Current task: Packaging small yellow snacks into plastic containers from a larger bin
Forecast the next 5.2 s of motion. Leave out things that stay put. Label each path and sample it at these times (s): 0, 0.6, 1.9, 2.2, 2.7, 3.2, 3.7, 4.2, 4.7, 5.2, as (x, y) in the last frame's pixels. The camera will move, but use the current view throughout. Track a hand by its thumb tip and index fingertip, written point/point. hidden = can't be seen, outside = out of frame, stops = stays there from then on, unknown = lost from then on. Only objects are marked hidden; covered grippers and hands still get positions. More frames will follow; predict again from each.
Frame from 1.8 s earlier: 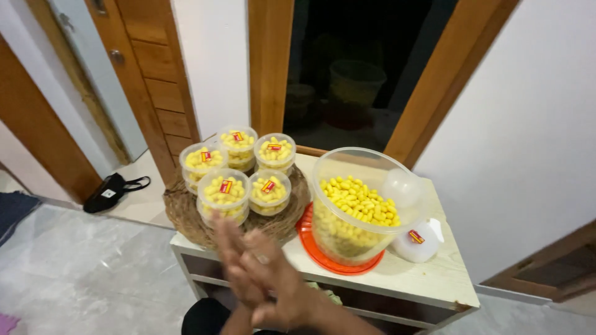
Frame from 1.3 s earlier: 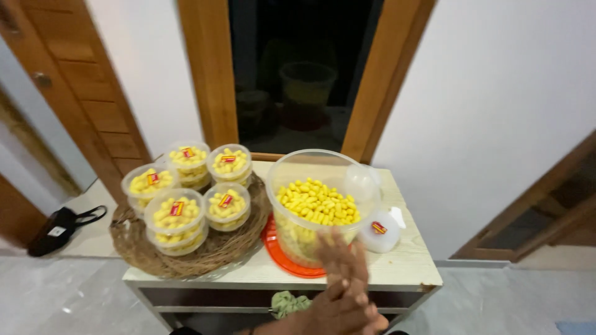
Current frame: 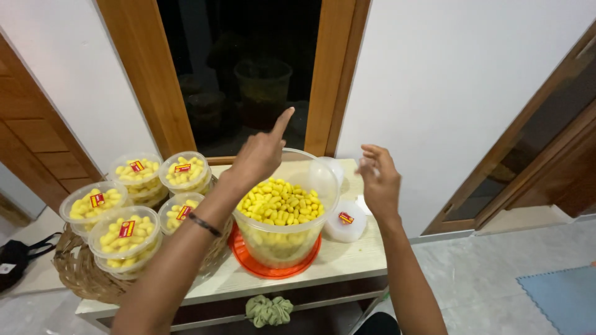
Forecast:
small clear plastic container: (327, 172) (325, 171) (285, 145) (294, 159) (294, 168) (279, 159) (279, 159) (273, 155) (271, 145) (279, 160)
yellow snack piece: hidden hidden hidden hidden hidden hidden hidden hidden (304, 151) (323, 132)
left hand: (279, 147)/(295, 113) (291, 166)/(287, 146) (291, 154)/(281, 125) (302, 176)/(293, 138) (298, 189)/(285, 150) (297, 184)/(283, 148) (293, 181)/(282, 147) (288, 172)/(272, 141) (285, 166)/(268, 130) (294, 181)/(278, 145)
right hand: (363, 164)/(360, 149) (325, 185)/(327, 172) (308, 159)/(305, 158) (315, 163)/(312, 161) (312, 172)/(307, 155) (298, 215)/(302, 208) (284, 225)/(271, 193) (293, 191)/(285, 198) (300, 157)/(294, 154) (313, 131)/(311, 129)

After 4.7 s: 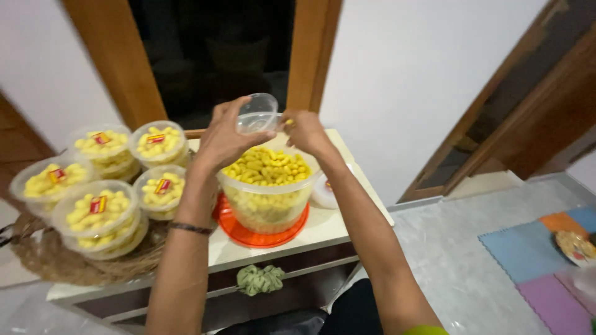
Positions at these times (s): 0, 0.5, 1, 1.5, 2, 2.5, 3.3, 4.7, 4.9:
small clear plastic container: (255, 114) (266, 131) (266, 132) (267, 132) (264, 125) (268, 131) (255, 117) (258, 124) (254, 126)
yellow snack piece: (289, 122) (310, 100) (299, 106) (283, 106) (294, 113) (292, 115) hidden hidden hidden
left hand: (273, 137)/(250, 98) (283, 154)/(262, 115) (284, 157)/(262, 115) (283, 157)/(261, 113) (282, 148)/(256, 108) (284, 156)/(264, 109) (274, 136)/(245, 100) (276, 141)/(251, 106) (272, 146)/(248, 110)
right hand: (285, 129)/(278, 125) (298, 99)/(296, 97) (291, 108)/(285, 104) (277, 109)/(267, 97) (287, 115)/(283, 113) (290, 123)/(281, 116) (271, 167)/(266, 170) (276, 195)/(256, 194) (272, 190)/(261, 191)

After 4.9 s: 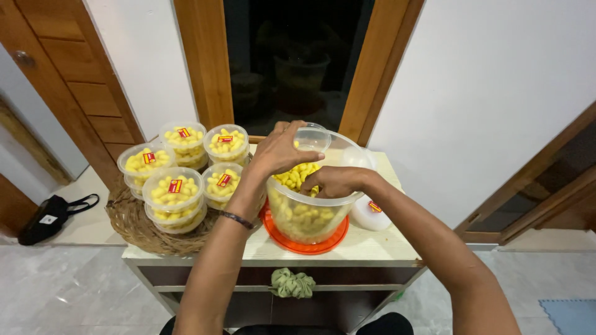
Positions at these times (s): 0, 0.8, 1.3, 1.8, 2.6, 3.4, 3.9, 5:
right hand: (315, 201)/(305, 201) (308, 171)/(306, 181) (321, 138)/(321, 130) (322, 171)/(314, 178) (318, 217)/(295, 211) (313, 195)/(304, 194) (323, 142)/(325, 120) (329, 206)/(323, 207)

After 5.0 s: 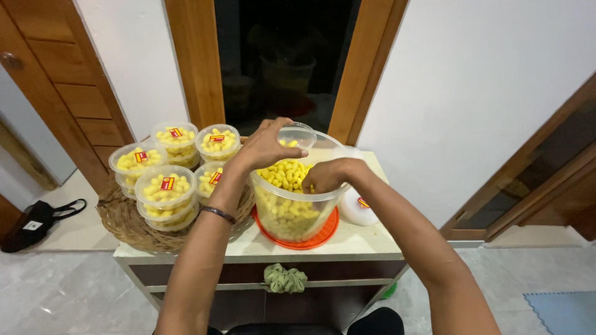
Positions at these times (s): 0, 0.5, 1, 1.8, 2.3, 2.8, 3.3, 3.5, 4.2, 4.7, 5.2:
small clear plastic container: (295, 139) (289, 153) (289, 151) stops
yellow snack piece: hidden hidden hidden hidden hidden (312, 145) (314, 131) (311, 125) hidden hidden hidden
left hand: (305, 159)/(292, 125) (298, 172)/(288, 137) (300, 173)/(289, 133) (299, 169)/(287, 130) stops
right hand: (317, 198)/(312, 199) (328, 176)/(319, 179) (307, 149)/(305, 137) (307, 181)/(306, 172) (310, 166)/(310, 162) (305, 154)/(307, 154) (309, 139)/(304, 134) (312, 131)/(302, 121) (300, 138)/(297, 134) (312, 174)/(303, 171) (318, 189)/(312, 178)

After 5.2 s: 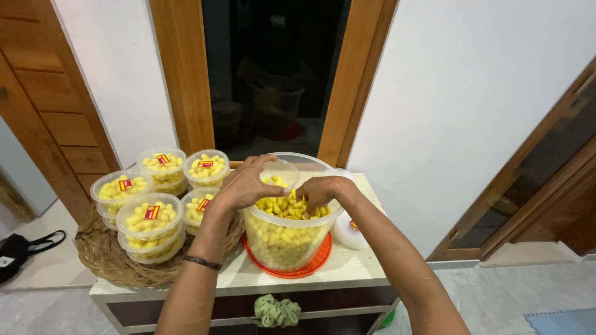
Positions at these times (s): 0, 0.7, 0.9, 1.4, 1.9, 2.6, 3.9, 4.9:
yellow snack piece: hidden (302, 177) (303, 175) (305, 162) (300, 156) (284, 165) hidden hidden
right hand: (308, 216)/(302, 204) (290, 189)/(296, 187) (291, 186)/(297, 180) (300, 174)/(302, 169) (300, 163)/(298, 155) (288, 170)/(283, 160) (311, 213)/(304, 208) (295, 167)/(290, 162)

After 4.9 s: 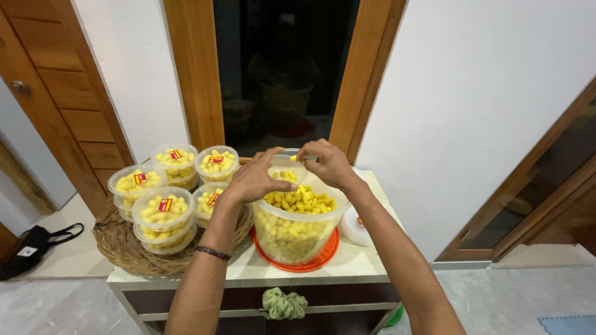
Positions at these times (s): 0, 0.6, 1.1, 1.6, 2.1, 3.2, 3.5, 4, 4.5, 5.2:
yellow snack piece: hidden hidden hidden hidden hidden hidden hidden (306, 154) (291, 165) hidden
right hand: (304, 163)/(298, 158) (293, 177)/(275, 171) (308, 182)/(302, 181) (307, 198)/(302, 198) (309, 150)/(300, 143) (314, 208)/(311, 205) (319, 208)/(312, 204) (311, 158)/(310, 151) (301, 165)/(297, 162) (311, 210)/(307, 209)

